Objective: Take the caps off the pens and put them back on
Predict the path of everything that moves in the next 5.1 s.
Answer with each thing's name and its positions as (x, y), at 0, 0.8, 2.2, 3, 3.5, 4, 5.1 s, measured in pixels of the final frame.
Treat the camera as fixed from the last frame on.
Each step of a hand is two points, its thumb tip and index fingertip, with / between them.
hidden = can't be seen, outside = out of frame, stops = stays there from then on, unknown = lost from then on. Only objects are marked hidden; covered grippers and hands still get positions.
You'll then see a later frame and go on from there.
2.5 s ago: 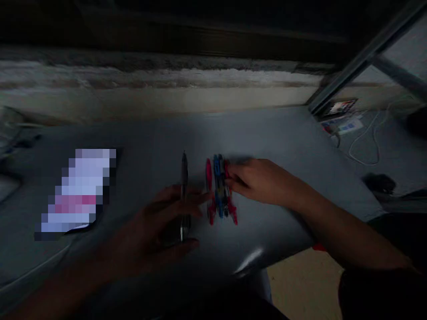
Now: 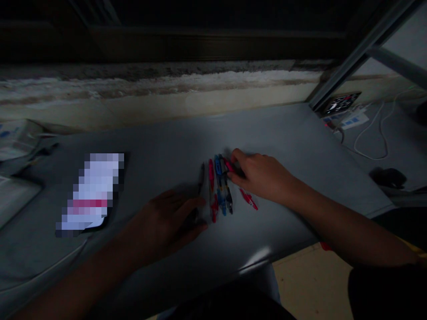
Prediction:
black gel pen: (196, 201) (181, 196) hidden (151, 232) (141, 216) (142, 218) (180, 197)
left hand: (203, 221)/(204, 209) (187, 196)/(188, 185) unknown

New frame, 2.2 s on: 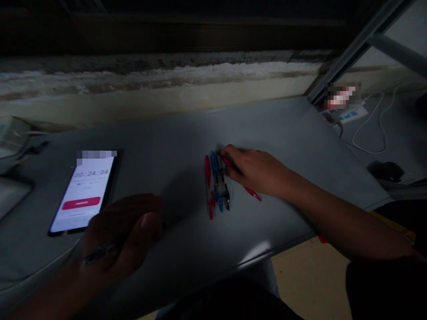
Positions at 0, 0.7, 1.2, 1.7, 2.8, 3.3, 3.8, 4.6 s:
black gel pen: hidden (143, 230) (133, 214) (135, 216) (176, 194) (202, 192) (182, 203) (201, 193)
red gel pen: (241, 179) (241, 178) (241, 177) (241, 178) (240, 177) (237, 179) (237, 179) (227, 186)
right hand: (230, 169)/(224, 159) (230, 168)/(225, 158) (229, 169)/(224, 158) (229, 169)/(223, 157) (232, 166)/(226, 158) (228, 169)/(228, 166) (226, 169)/(230, 165) (215, 176)/(224, 173)

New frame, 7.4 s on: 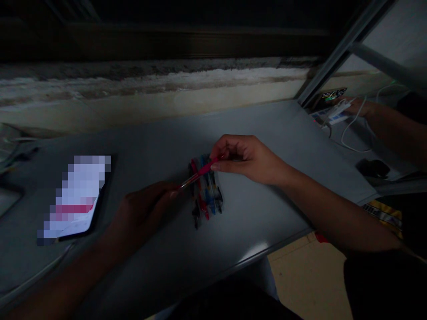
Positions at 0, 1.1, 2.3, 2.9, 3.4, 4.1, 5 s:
red gel pen: (194, 178) (194, 178) (197, 182) (206, 206) (206, 213) stops
left hand: (176, 191)/(181, 194) (180, 196)/(182, 203) (180, 194)/(185, 196) (197, 252)/(204, 249) (203, 263)/(201, 265) (204, 258)/(202, 264) (205, 251)/(199, 256)
right hand: (208, 174)/(213, 164) (207, 170)/(210, 159) (209, 169)/(223, 173) (196, 183)/(223, 184) (196, 195)/(220, 189) (194, 196)/(216, 190) (191, 197)/(215, 190)

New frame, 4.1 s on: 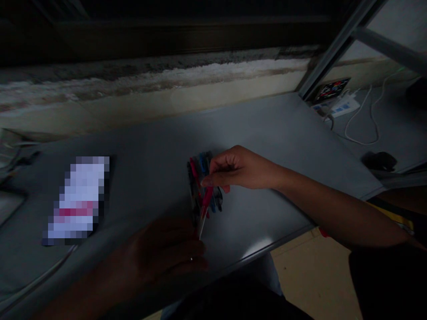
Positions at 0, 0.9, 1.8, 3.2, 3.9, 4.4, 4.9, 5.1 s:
black gel pen with grey cap: (215, 181) (215, 181) (214, 183) (214, 181) (209, 185) (196, 188) (190, 180) (189, 179)
red gel pen: (204, 212) (204, 210) (251, 184) stops
left hand: (204, 257)/(203, 262) (206, 249)/(200, 254) (208, 215)/(211, 197) (199, 210)/(198, 198) (182, 204)/(185, 204) unknown
right hand: (192, 195)/(215, 189) (189, 197)/(214, 188) (211, 177)/(211, 170) (195, 208)/(213, 183) (190, 163)/(232, 194) (201, 192)/(221, 184) (204, 181)/(210, 168) (201, 171)/(213, 171)

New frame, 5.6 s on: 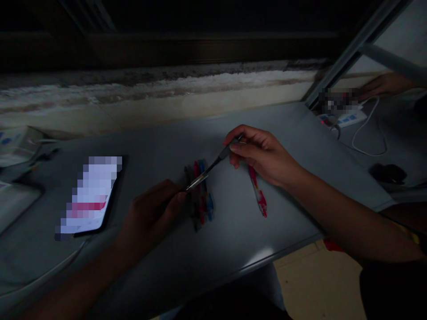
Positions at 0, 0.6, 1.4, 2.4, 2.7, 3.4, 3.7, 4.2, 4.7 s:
black gel pen with grey cap: (199, 180) (200, 178) (199, 178) (199, 179) (199, 179) (215, 205) (219, 204) stops
left hand: (185, 193)/(189, 200) (184, 194)/(189, 189) (185, 192)/(187, 190) (182, 189)/(183, 190) (184, 186)/(182, 189) (204, 239)/(212, 242) (209, 246)/(219, 243) (206, 241)/(216, 241) (204, 240)/(218, 241)
right hand: (223, 150)/(225, 145) (233, 133)/(235, 133) (214, 172)/(214, 160) (217, 182)/(218, 166) (216, 178)/(222, 173) (205, 180)/(233, 183) (207, 185)/(231, 185) (206, 182)/(232, 185) (206, 180)/(231, 185)

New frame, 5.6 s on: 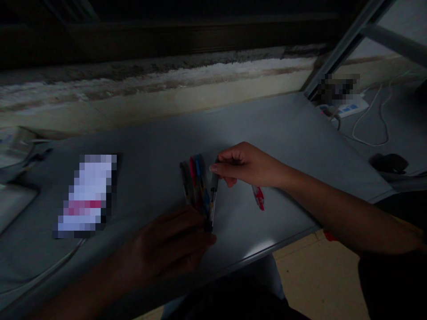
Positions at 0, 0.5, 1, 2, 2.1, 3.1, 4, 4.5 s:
blue gel pen: (202, 185) (202, 185) (202, 185) (202, 185) (201, 185) (197, 185) (187, 183) (218, 190)
black gel pen with grey cap: (213, 197) (213, 197) (213, 197) (241, 183) (241, 183) (236, 190) stops
left hand: (201, 238)/(212, 241) (201, 240)/(212, 240) (195, 240)/(211, 243) (202, 217)/(208, 208) (199, 208)/(205, 197) (201, 204)/(205, 202) (189, 194)/(180, 207) (190, 212)/(191, 221)
right hand: (199, 175)/(227, 179) (197, 174)/(226, 180) (197, 175)/(225, 181) (232, 157)/(248, 163) (232, 157)/(246, 157) (221, 167)/(229, 162) (213, 186)/(227, 184) (190, 192)/(231, 193)

